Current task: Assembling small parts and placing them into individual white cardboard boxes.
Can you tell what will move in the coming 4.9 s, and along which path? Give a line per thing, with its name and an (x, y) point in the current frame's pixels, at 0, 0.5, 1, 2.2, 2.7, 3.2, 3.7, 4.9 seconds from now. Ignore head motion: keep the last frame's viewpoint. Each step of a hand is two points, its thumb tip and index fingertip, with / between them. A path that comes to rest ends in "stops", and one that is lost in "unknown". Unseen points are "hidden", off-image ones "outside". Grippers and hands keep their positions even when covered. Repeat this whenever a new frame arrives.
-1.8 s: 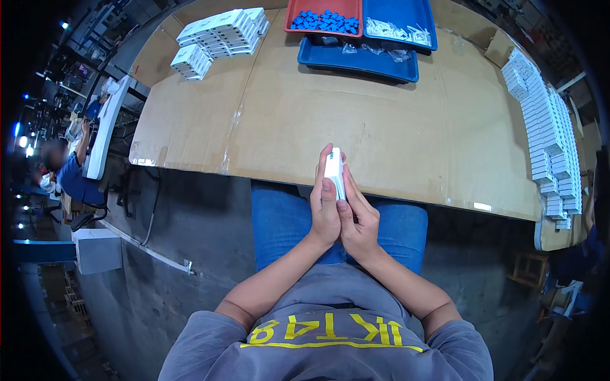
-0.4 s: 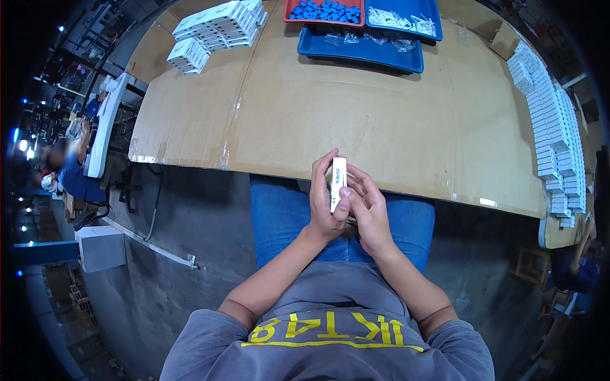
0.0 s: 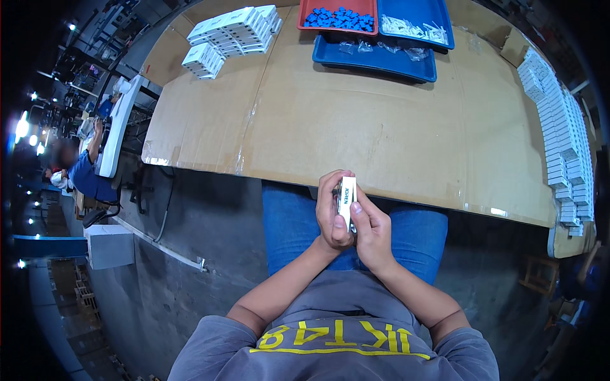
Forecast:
white plastic case base: (347, 202) (343, 184) (359, 204) (348, 184) (346, 183) (346, 186) (346, 187) (341, 178)
white square cover: (354, 200) (352, 184) (367, 206) (357, 186) (356, 185) (355, 187) (355, 188) (350, 183)
left hand: (340, 216)/(342, 172) (365, 221)/(335, 158) (347, 177)/(375, 184) (342, 171)/(356, 172) (347, 176)/(354, 173) (346, 179)/(358, 184) (346, 179)/(358, 185) (334, 189)/(334, 153)
right hand: (351, 206)/(351, 182) (366, 190)/(356, 176) (349, 232)/(360, 183) (360, 211)/(360, 180) (362, 208)/(362, 181) (360, 209)/(361, 185) (360, 210)/(361, 186) (344, 209)/(352, 178)

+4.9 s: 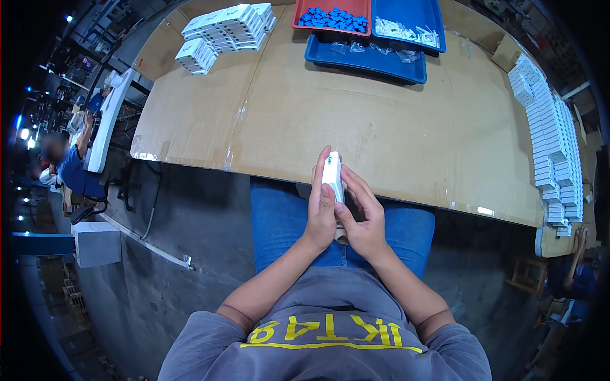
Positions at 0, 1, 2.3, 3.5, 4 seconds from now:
white plastic case base: (331, 174) (333, 187) (335, 193) (351, 205) (371, 191)
white square cover: (339, 179) (344, 187) (342, 190) (359, 206) (380, 191)
left hand: (323, 184)/(324, 150) (327, 198)/(331, 162) (334, 208)/(329, 169) (341, 180)/(365, 187) (346, 181)/(374, 185)
right hand: (333, 205)/(342, 174) (348, 206)/(348, 178) (338, 201)/(338, 179) (344, 227)/(355, 183) (383, 205)/(381, 167)

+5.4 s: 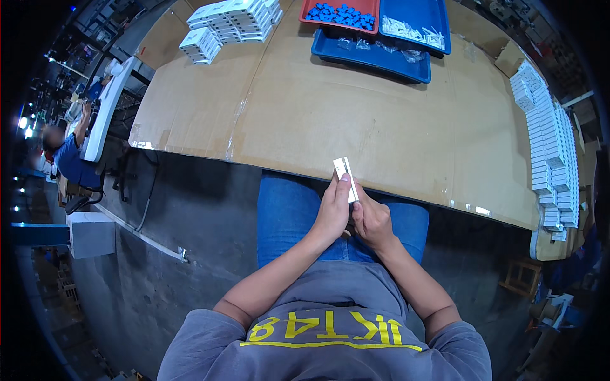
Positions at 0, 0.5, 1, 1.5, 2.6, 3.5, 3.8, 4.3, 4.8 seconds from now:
white plastic case base: (343, 178) (351, 178) (349, 167) (350, 165) (358, 175) (346, 181) (342, 171) (349, 191) (353, 194)
white square cover: (352, 180) (361, 178) (359, 173) (358, 171) (366, 174) (355, 181) (352, 173) (358, 192) (359, 195)
left hand: (344, 174)/(354, 178) (363, 196)/(339, 144) (352, 168)/(351, 144) (343, 178)/(351, 142) (372, 197)/(354, 144) (342, 197)/(348, 154) (348, 185)/(337, 145) (336, 168)/(359, 174) (341, 171)/(364, 178)
right hand: (355, 202)/(357, 179) (377, 182)/(369, 170) (351, 191)/(362, 163) (347, 195)/(362, 167) (364, 179)/(355, 168) (357, 187)/(353, 169) (363, 179)/(357, 164) (348, 213)/(353, 171) (346, 213)/(357, 174)

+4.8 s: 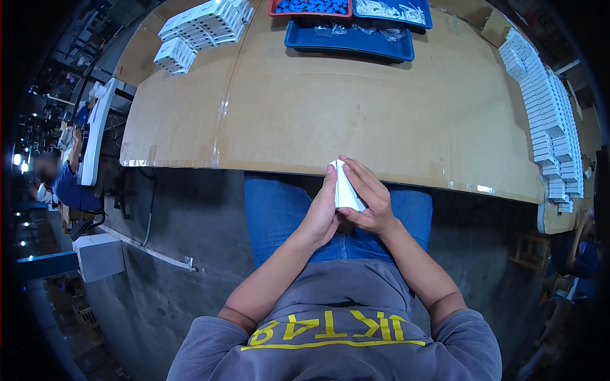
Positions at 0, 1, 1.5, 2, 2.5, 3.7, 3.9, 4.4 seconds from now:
white plastic case base: (343, 188) (329, 162) (332, 162) (332, 164) (333, 166) (330, 162) (332, 165) (325, 164)
white square cover: (350, 189) (337, 162) (341, 160) (341, 163) (341, 167) (338, 167) (341, 168) (334, 167)
left hand: (328, 166)/(354, 169) (337, 164)/(335, 153) (341, 163)/(328, 147) (337, 164)/(339, 157) (332, 164)/(344, 172) (315, 169)/(326, 135) (321, 171)/(332, 138) (312, 159)/(320, 133)
right hand: (337, 209)/(344, 166) (342, 191)/(342, 160) (346, 189)/(347, 161) (346, 189)/(346, 165) (345, 190)/(346, 167) (333, 192)/(341, 163) (338, 192)/(345, 165) (342, 178)/(337, 158)

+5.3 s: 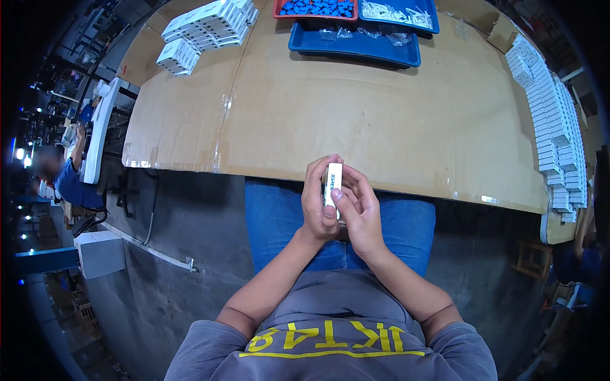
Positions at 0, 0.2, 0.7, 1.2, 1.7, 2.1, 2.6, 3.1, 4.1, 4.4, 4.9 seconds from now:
white plastic case base: (333, 185) (330, 192) (324, 196) (327, 181) (345, 205) (343, 201) (335, 159) (325, 148) (331, 117) stops
white square cover: (340, 183) (336, 190) (337, 194) (338, 179) (354, 205) (358, 200) (382, 153) (375, 164) (374, 125) stops
small clear plastic bag: (343, 33) (343, 33) (343, 33) (343, 33) (343, 33) (343, 33) (343, 33) (343, 33) (343, 33) (349, 39) (361, 41)
left hand: (331, 209)/(330, 155) (321, 211)/(328, 163) (309, 208)/(326, 165) (305, 166)/(330, 150) (333, 174)/(362, 178) (334, 170)/(364, 177) (313, 146)/(332, 131) (329, 179)/(339, 168) (338, 148)/(337, 135) (338, 150)/(339, 137) (331, 144)/(329, 128)
right hand: (331, 192)/(340, 167) (329, 196)/(337, 169) (335, 199)/(336, 174) (333, 207)/(349, 159) (339, 231)/(342, 181) (344, 226)/(348, 177) (372, 153)/(390, 134) (370, 187)/(376, 172) (366, 66)/(366, 61) (349, 46)/(351, 40) (365, 42)/(365, 45)

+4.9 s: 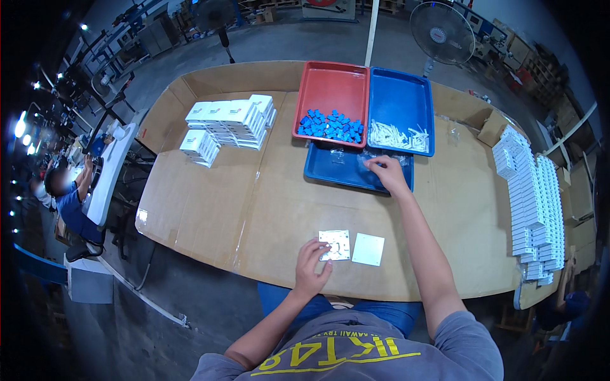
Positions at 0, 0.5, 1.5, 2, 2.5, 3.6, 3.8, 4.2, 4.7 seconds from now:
small clear plastic bag: (365, 164) (365, 237) (365, 240) (363, 231) (366, 234) (365, 248) (366, 256) (366, 259) (347, 263)
left hand: (332, 262)/(332, 249) (359, 226)/(361, 230) (362, 236)/(363, 236) (355, 228)/(352, 224) (370, 248)/(365, 220) (361, 236)/(374, 244) (363, 240)/(374, 246) (365, 245)/(376, 248) (343, 248)/(363, 257)
right hand: (369, 163)/(368, 164) (376, 241)/(373, 239) (367, 241)/(368, 238) (367, 237)/(371, 233) (371, 234)/(370, 231) (373, 235)/(364, 240) (374, 242)/(362, 252) (375, 240)/(359, 251) (395, 213)/(390, 215)

